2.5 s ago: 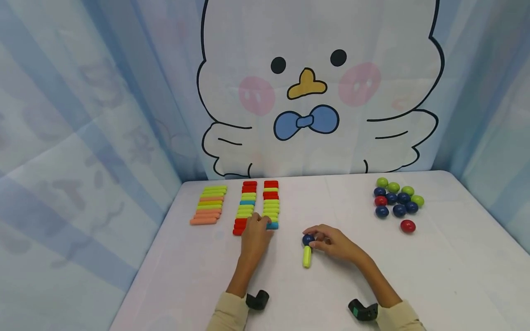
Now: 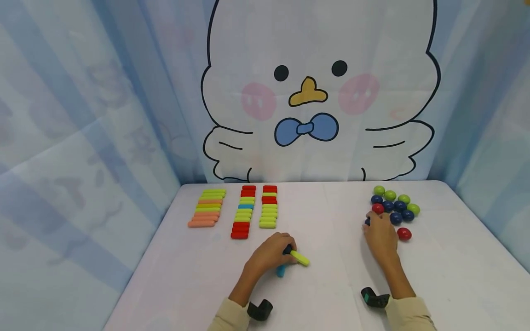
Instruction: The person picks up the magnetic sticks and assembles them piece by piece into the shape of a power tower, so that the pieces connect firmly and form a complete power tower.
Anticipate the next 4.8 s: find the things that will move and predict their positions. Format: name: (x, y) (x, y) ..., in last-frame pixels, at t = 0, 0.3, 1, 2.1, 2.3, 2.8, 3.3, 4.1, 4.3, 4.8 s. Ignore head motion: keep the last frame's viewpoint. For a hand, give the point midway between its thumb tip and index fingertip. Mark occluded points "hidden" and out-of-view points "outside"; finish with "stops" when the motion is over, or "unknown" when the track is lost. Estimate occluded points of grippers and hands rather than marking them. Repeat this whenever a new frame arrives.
dark blue magnetic ball: (287, 249) (283, 247) (283, 247) hidden hidden hidden hidden hidden hidden (302, 258)
short lime green magnetic stick: (300, 257) (297, 246) (297, 244) (293, 246) (293, 247) (294, 245) (293, 242) (293, 242) (293, 242) (298, 243)
short light blue magnetic stick: (282, 268) (288, 265) (292, 265) (294, 266) (296, 267) (299, 265) (302, 259) (305, 254) (305, 254) (313, 247)
dark blue magnetic ball: (369, 221) (349, 226) (311, 239) (306, 239) (303, 239) (301, 237) (297, 233) (296, 231) stops
red magnetic ball: (404, 234) (404, 234) (404, 234) hidden hidden (407, 235) (378, 233) (320, 250) (319, 250) (324, 237)
left hand: (297, 255) (294, 247) (295, 245) (295, 244) (295, 240) (301, 265) (301, 260) (305, 255) (304, 255) (291, 239)
right hand: (366, 219) (345, 225) (309, 238) (369, 221) (389, 223) (400, 233) (372, 233) (318, 250) (317, 250) (323, 238)

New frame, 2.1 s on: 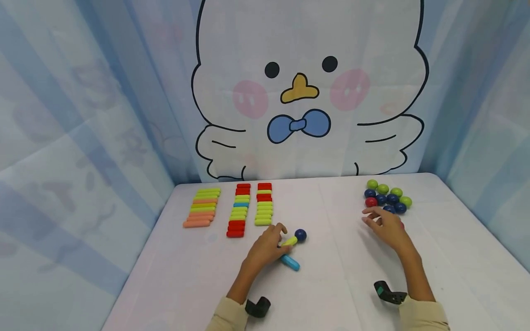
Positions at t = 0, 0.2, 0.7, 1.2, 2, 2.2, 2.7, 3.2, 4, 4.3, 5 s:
dark blue magnetic ball: hidden hidden hidden hidden hidden hidden (298, 254) (299, 253) (297, 271) stops
short lime green magnetic stick: (289, 243) (288, 243) (290, 241) (288, 239) (289, 238) (289, 238) (293, 239) (293, 239) (286, 258) stops
short light blue magnetic stick: (290, 262) (292, 263) (294, 260) (298, 255) (300, 250) (300, 249) (308, 243) (309, 242) (302, 256) stops
dark blue magnetic ball: (301, 235) (298, 235) (296, 233) (292, 230) (291, 227) (290, 227) (289, 226) (289, 227) (277, 246) (275, 248) hidden
red magnetic ball: hidden hidden (400, 227) (371, 226) (315, 246) (314, 245) (318, 232) (318, 230) (307, 241) stops
short lime green magnetic stick: (263, 222) (263, 222) (263, 222) (263, 222) (263, 222) (263, 222) (263, 222) (263, 222) (267, 228) (272, 229) (292, 246)
left hand: (291, 241) (291, 237) (297, 261) (297, 256) (300, 251) (300, 251) (287, 236) (240, 230) (268, 231) (274, 230) (290, 244)
right hand: (362, 216) (382, 216) (393, 226) (366, 227) (313, 245) (313, 245) (318, 234) (315, 229) (305, 239) stops

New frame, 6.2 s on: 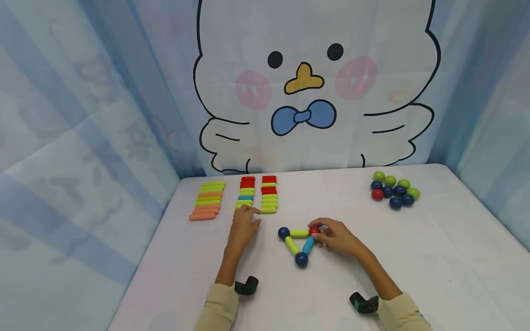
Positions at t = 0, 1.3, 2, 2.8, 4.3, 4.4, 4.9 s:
dark blue magnetic ball: (301, 259) (303, 256) (303, 255) (308, 246) (302, 236) (302, 233) (302, 231)
short lime green magnetic stick: (292, 246) (295, 242) (296, 242) (305, 231) (306, 222) (307, 220) (309, 218)
short light blue magnetic stick: (308, 246) (311, 243) (312, 244) (321, 238) (318, 232) stops
dark blue magnetic ball: (284, 234) hidden hidden (303, 219) (309, 211) (311, 209) (313, 209)
red magnetic ball: (315, 232) (319, 231) (319, 232) (332, 229) stops
short lime green magnetic stick: (299, 234) (304, 231) (304, 231) (317, 224) (320, 220) stops
short lime green magnetic stick: (268, 211) (304, 216) (320, 222) (333, 218) stops
short lime green magnetic stick: (269, 205) (269, 205) (269, 205) (277, 213) (310, 202) (312, 200) (314, 199)
short lime green magnetic stick: (270, 200) (270, 200) (270, 200) (270, 200) (275, 206) (276, 208) (303, 215)
left hand: (263, 216) (306, 216) (309, 210) (281, 215) (275, 206) (277, 209) (305, 215)
right hand: (311, 230) (317, 230) (320, 229) (332, 227) stops

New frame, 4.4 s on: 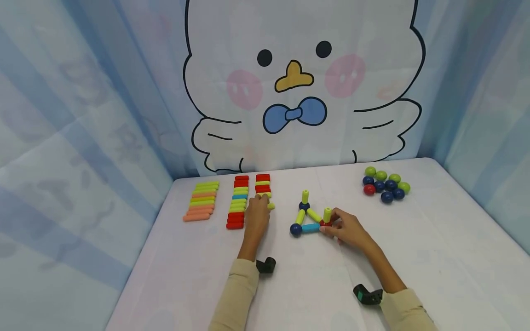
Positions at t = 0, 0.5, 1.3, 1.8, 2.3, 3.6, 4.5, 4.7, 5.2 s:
short lime green magnetic stick: (270, 206) (296, 212) (296, 217) (296, 219) (294, 217) stops
dark blue magnetic ball: (387, 197) (387, 197) (387, 197) (387, 197) (387, 197) (386, 196) (365, 194) (345, 188) (311, 185)
left hand: (271, 207) (299, 211) (298, 219) (298, 226) (293, 223) stops
right hand: (325, 224) (325, 224) (324, 224) (324, 225) (322, 225) (378, 191) (361, 192) (341, 187) (310, 185)

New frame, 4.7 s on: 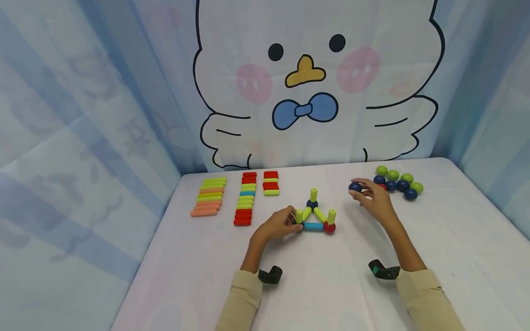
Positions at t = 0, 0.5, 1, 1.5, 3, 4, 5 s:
dark blue magnetic ball: (299, 226) (299, 227) (299, 227) (310, 244) (319, 252) (324, 251) (333, 235)
short lime green magnetic stick: (306, 213) (307, 213) (306, 213) (307, 227) (311, 237) (313, 238) (318, 232)
short light blue magnetic stick: (314, 226) (314, 227) (313, 227) (323, 236) (328, 239) (331, 235) (325, 220)
dark blue magnetic ball: (312, 204) (312, 204) (312, 204) (306, 215) (303, 224) (302, 225) hidden
red magnetic ball: (330, 227) (329, 228) (330, 228) (336, 228) (335, 228) (333, 224) (319, 209)
short lime green magnetic stick: (320, 214) (319, 215) (320, 215) (321, 221) (319, 226) (318, 224) (310, 217)
short lime green magnetic stick: (331, 217) (331, 217) (331, 217) (336, 217) (336, 218) (335, 215) (319, 200)
short lime green magnetic stick: (314, 195) (313, 196) (313, 196) (306, 206) (303, 215) (302, 217) (299, 220)
short lime green magnetic stick: (299, 216) (299, 217) (299, 217) (312, 234) (320, 242) (325, 241) (333, 225)
dark blue magnetic ball: (355, 188) (320, 184) (316, 185) (307, 194) (303, 203) (302, 205) (298, 209)
dark blue magnetic ball: (411, 194) (411, 194) (411, 194) (411, 194) (398, 201) (336, 202) (318, 189)
lime green magnetic ball: (417, 188) (417, 188) (417, 188) (417, 188) (417, 188) (417, 188) (423, 198)
left hand: (301, 222) (301, 222) (301, 223) (302, 234) (310, 222) stops
right hand: (352, 186) (319, 184) (316, 182) (364, 186) (392, 199) (334, 202) (412, 183)

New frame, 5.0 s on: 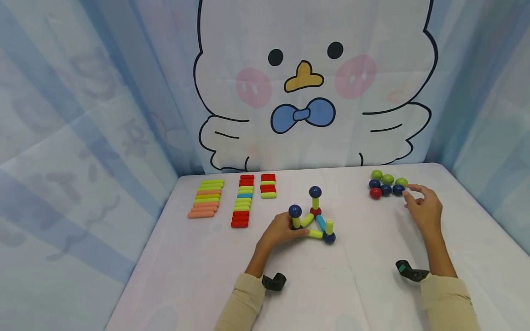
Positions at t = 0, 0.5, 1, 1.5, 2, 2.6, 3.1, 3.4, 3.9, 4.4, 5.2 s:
short lime green magnetic stick: (330, 227) (330, 224) (330, 223) (332, 223) (332, 224) (332, 224) (331, 229) (328, 233) (327, 234) stops
dark blue magnetic ball: (295, 211) (296, 214) (296, 214) (298, 214) (302, 213) (302, 213) (299, 214) (297, 215) (296, 217) (294, 220) (293, 222)
lime green magnetic ball: (417, 203) (418, 205) (373, 207) (335, 210) (333, 212) (333, 211) (331, 215) (328, 219) stops
long salmon orange magnetic stick: (200, 214) (200, 214) (200, 214) (200, 214) (200, 214) (200, 214) (202, 215) (204, 218) (239, 198) (290, 208) (302, 214)
left hand: (305, 227) (305, 229) (300, 229) (301, 230) (302, 231) (234, 209) (201, 216) (204, 220) (241, 201) (292, 216) (297, 218)
right hand: (406, 188) (416, 203) (372, 205) (334, 211) (334, 209) (332, 214) (328, 220) (325, 214) (313, 212) stops

